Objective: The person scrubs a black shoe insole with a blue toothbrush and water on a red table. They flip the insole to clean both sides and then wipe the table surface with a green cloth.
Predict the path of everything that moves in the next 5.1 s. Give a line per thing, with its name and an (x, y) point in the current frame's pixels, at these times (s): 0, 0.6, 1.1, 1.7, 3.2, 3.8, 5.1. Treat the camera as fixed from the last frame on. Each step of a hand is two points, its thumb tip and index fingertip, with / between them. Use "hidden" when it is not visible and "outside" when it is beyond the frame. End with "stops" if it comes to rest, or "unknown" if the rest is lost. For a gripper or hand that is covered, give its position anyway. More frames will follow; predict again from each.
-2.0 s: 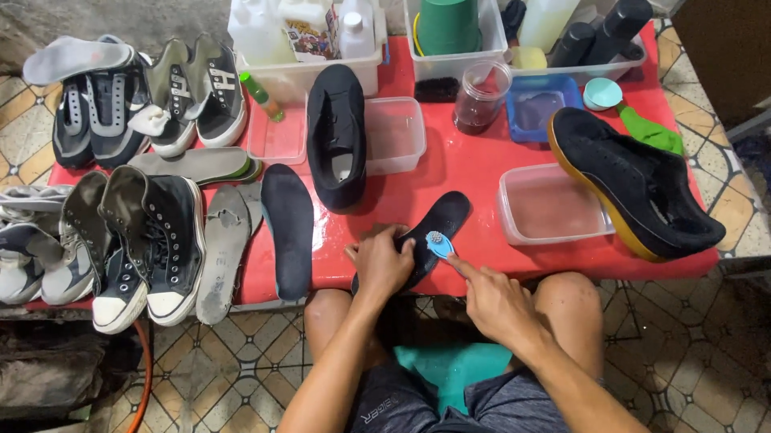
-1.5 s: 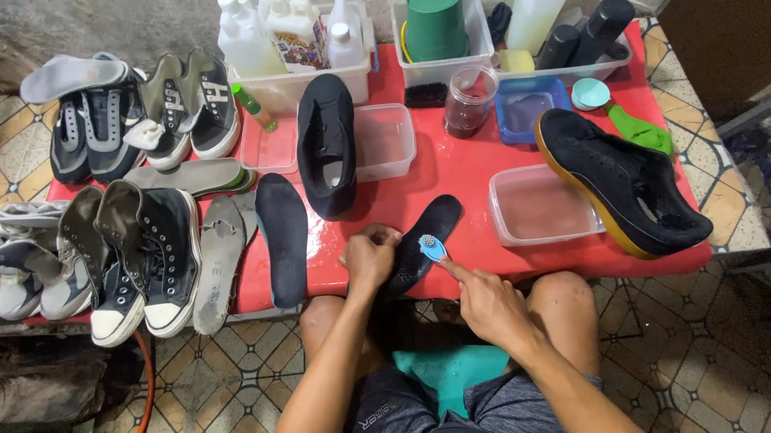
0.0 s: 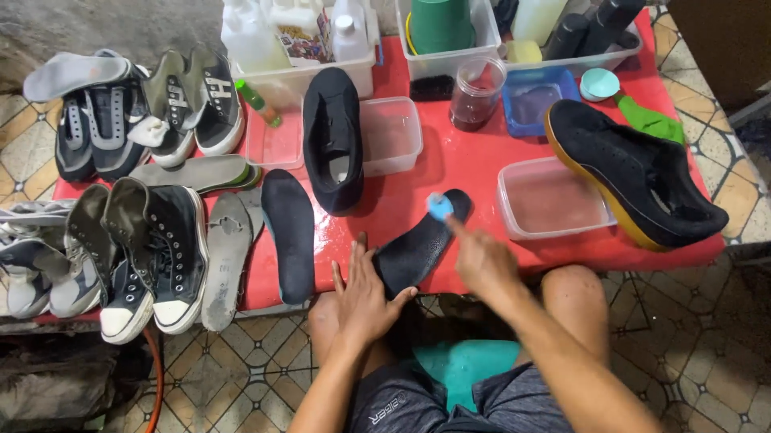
blue toothbrush: (452, 223) (465, 230) (554, 218) (540, 239) (461, 234) (433, 254) (504, 228)
left hand: (416, 293)/(377, 253) (430, 297)/(389, 240) (417, 285)/(390, 239) (410, 290)/(388, 240) (409, 296)/(387, 245) (412, 294)/(374, 239) (412, 294)/(376, 241)
right hand: (463, 257)/(446, 231) (480, 256)/(470, 217) (596, 236)/(569, 211) (559, 258)/(551, 252) (472, 268)/(474, 269) (454, 274)/(445, 263) (517, 256)/(505, 227)

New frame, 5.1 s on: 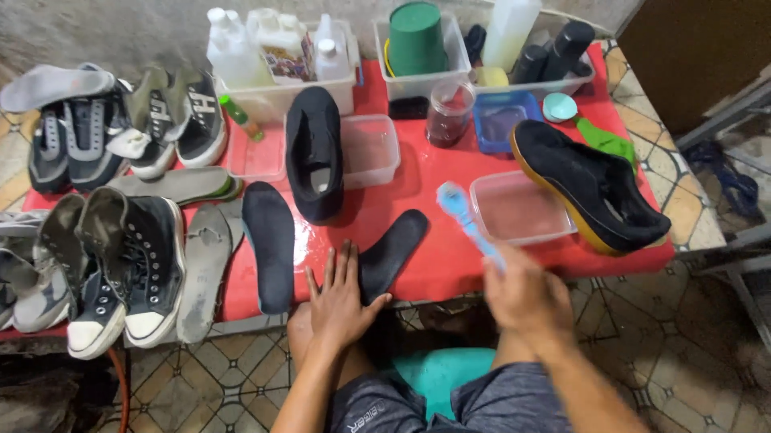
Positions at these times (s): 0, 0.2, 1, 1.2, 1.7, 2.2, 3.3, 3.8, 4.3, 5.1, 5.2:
blue toothbrush: (475, 232) (535, 222) (533, 226) (493, 245) (392, 274) (396, 281) (405, 241) (364, 263) (392, 250) (418, 252) (444, 222)
left hand: (390, 298)/(355, 248) (392, 298)/(359, 247) (387, 282)/(362, 243) (386, 284)/(362, 245) (382, 287)/(363, 244) (378, 289)/(360, 243) (380, 290)/(337, 236) (380, 293)/(330, 235) (380, 292)/(362, 247) stops
right hand: (487, 258)/(476, 232) (546, 243)/(544, 227) (546, 250)/(543, 233) (507, 270)/(504, 249) (407, 305)/(385, 279) (418, 301)/(411, 285) (416, 269)/(404, 244) (387, 288)/(370, 268) (412, 276)/(400, 251) (434, 284)/(426, 262) (446, 258)/(441, 240)

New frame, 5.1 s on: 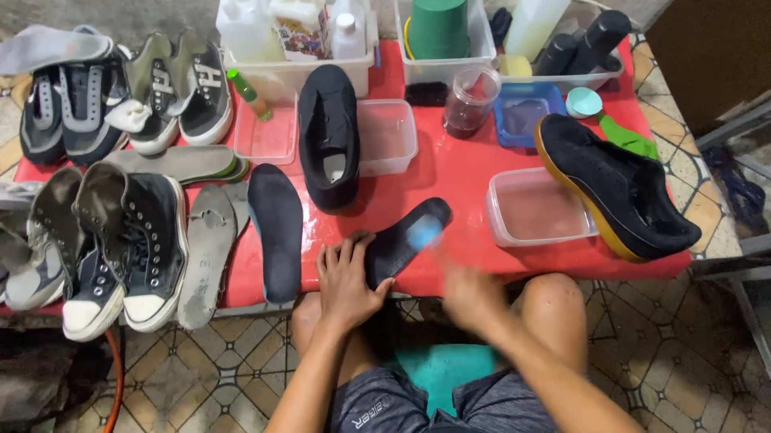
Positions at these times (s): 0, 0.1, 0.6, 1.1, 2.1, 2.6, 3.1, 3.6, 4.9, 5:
blue toothbrush: (434, 247) (463, 218) (418, 240) (416, 225) (437, 210) (445, 234) (464, 215) (564, 225) (411, 266) (459, 232)
black insole with blue underside: (402, 242) (405, 241) (405, 237) (397, 245) (402, 235) (402, 242) (406, 244) (410, 271) (413, 243) (412, 243)
left hand: (392, 285)/(374, 237) (393, 284)/(375, 236) (394, 276)/(374, 237) (396, 277)/(375, 237) (395, 276)/(373, 237) (394, 278)/(373, 238) (398, 278)/(375, 240) (400, 264)/(394, 257) (393, 283)/(384, 251) (395, 285)/(386, 255)
right hand: (448, 281)/(440, 257) (463, 254)/(458, 236) (441, 264)/(423, 237) (430, 258)/(409, 224) (448, 255)/(434, 216) (452, 269)/(439, 239) (470, 244)/(465, 212) (568, 237)/(552, 217) (434, 289)/(419, 268) (461, 269)/(458, 253)

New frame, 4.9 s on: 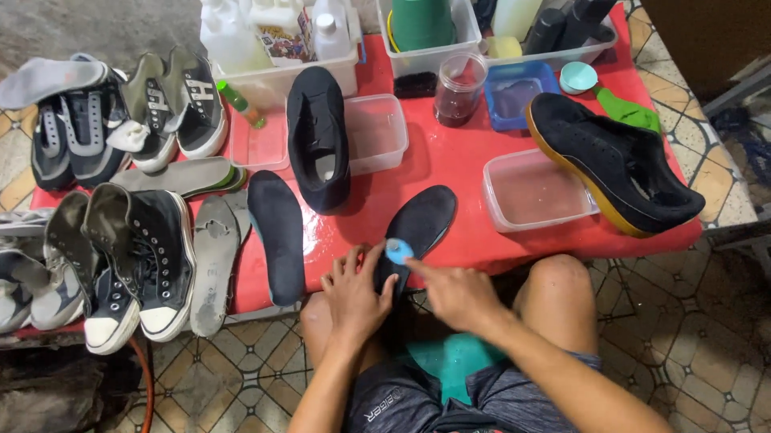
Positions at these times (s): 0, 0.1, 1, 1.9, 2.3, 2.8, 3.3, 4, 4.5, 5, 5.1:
blue toothbrush: (411, 261) (458, 224) (465, 233) (410, 240) (434, 229) (411, 269) (436, 253) (504, 298) (548, 240) (547, 200) (549, 202)
black insole with blue underside: (411, 238) (411, 238) (413, 241) (417, 237) (415, 237) (415, 236) (416, 238) (398, 256) (415, 239) (400, 231) (396, 228)
left hand: (394, 278)/(383, 248) (396, 280)/(385, 252) (411, 285)/(386, 250) (410, 282)/(383, 249) (410, 282)/(384, 249) (410, 282)/(384, 251) (412, 282)/(388, 249) (386, 279)/(386, 272) (404, 285)/(378, 248) (381, 286)/(366, 256) (374, 281)/(360, 250)
right hand: (435, 282)/(420, 262) (461, 261)/(458, 245) (473, 257)/(479, 267) (432, 263)/(412, 229) (443, 248)/(432, 220) (441, 288)/(414, 257) (458, 283)/(434, 255) (504, 311)/(497, 272) (552, 267)/(550, 221) (562, 216)/(547, 199) (562, 221)/(550, 197)

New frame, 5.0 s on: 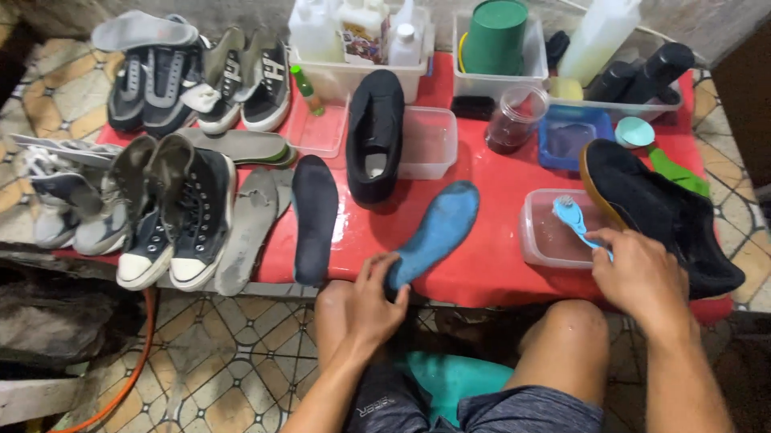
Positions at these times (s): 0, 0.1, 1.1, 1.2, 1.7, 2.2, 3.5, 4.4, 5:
blue toothbrush: (585, 236) (587, 238) (456, 249) (455, 249) (466, 216) (462, 230) (484, 255) (479, 218) (490, 239)
black insole with blue underside: (434, 237) (430, 233) (426, 241) (427, 240) (429, 238) (429, 239) (411, 244) (414, 242) (418, 242)
left hand: (404, 286)/(396, 254) (399, 280)/(391, 247) (436, 258)/(414, 230) (437, 253)/(412, 225) (444, 250)/(413, 224) (453, 254)/(423, 221) (466, 241)/(458, 214) stops
right hand: (598, 254)/(584, 236) (598, 259)/(589, 234) (475, 277)/(460, 249) (473, 276)/(457, 251) (472, 248)/(461, 220) (472, 255)/(459, 222) (491, 276)/(481, 248) (488, 255)/(477, 225) (501, 269)/(489, 243)

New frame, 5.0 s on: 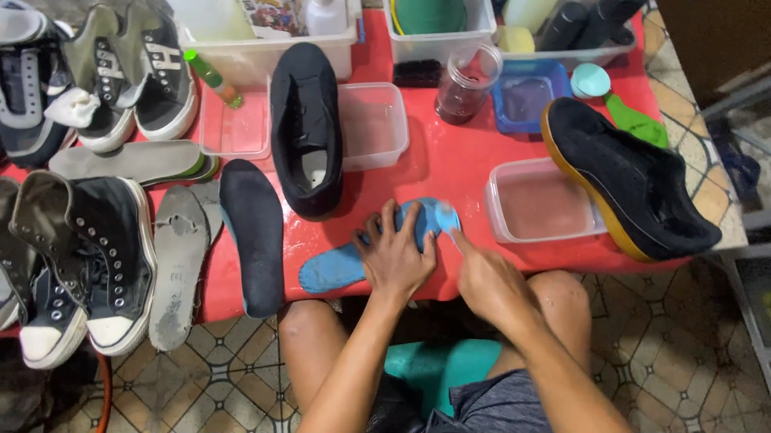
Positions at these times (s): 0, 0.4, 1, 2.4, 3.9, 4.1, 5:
blue toothbrush: (455, 233) (446, 232) (451, 250) (500, 266) (512, 246) (452, 268) (376, 273)
black insole with blue underside: (377, 249) (373, 251) (368, 254) (375, 262) (423, 236) (417, 233) (416, 229)
left hand: (428, 238)/(416, 208) (425, 236)/(413, 207) (425, 238)/(415, 208) (443, 228)/(428, 204) (366, 253)/(369, 250) (369, 273)/(361, 250) (381, 312)/(376, 272)
right hand: (472, 267)/(454, 236) (463, 262)/(446, 231) (467, 270)/(449, 245) (501, 284)/(494, 246) (518, 265)/(505, 232) (467, 285)/(446, 258) (409, 278)/(385, 252)

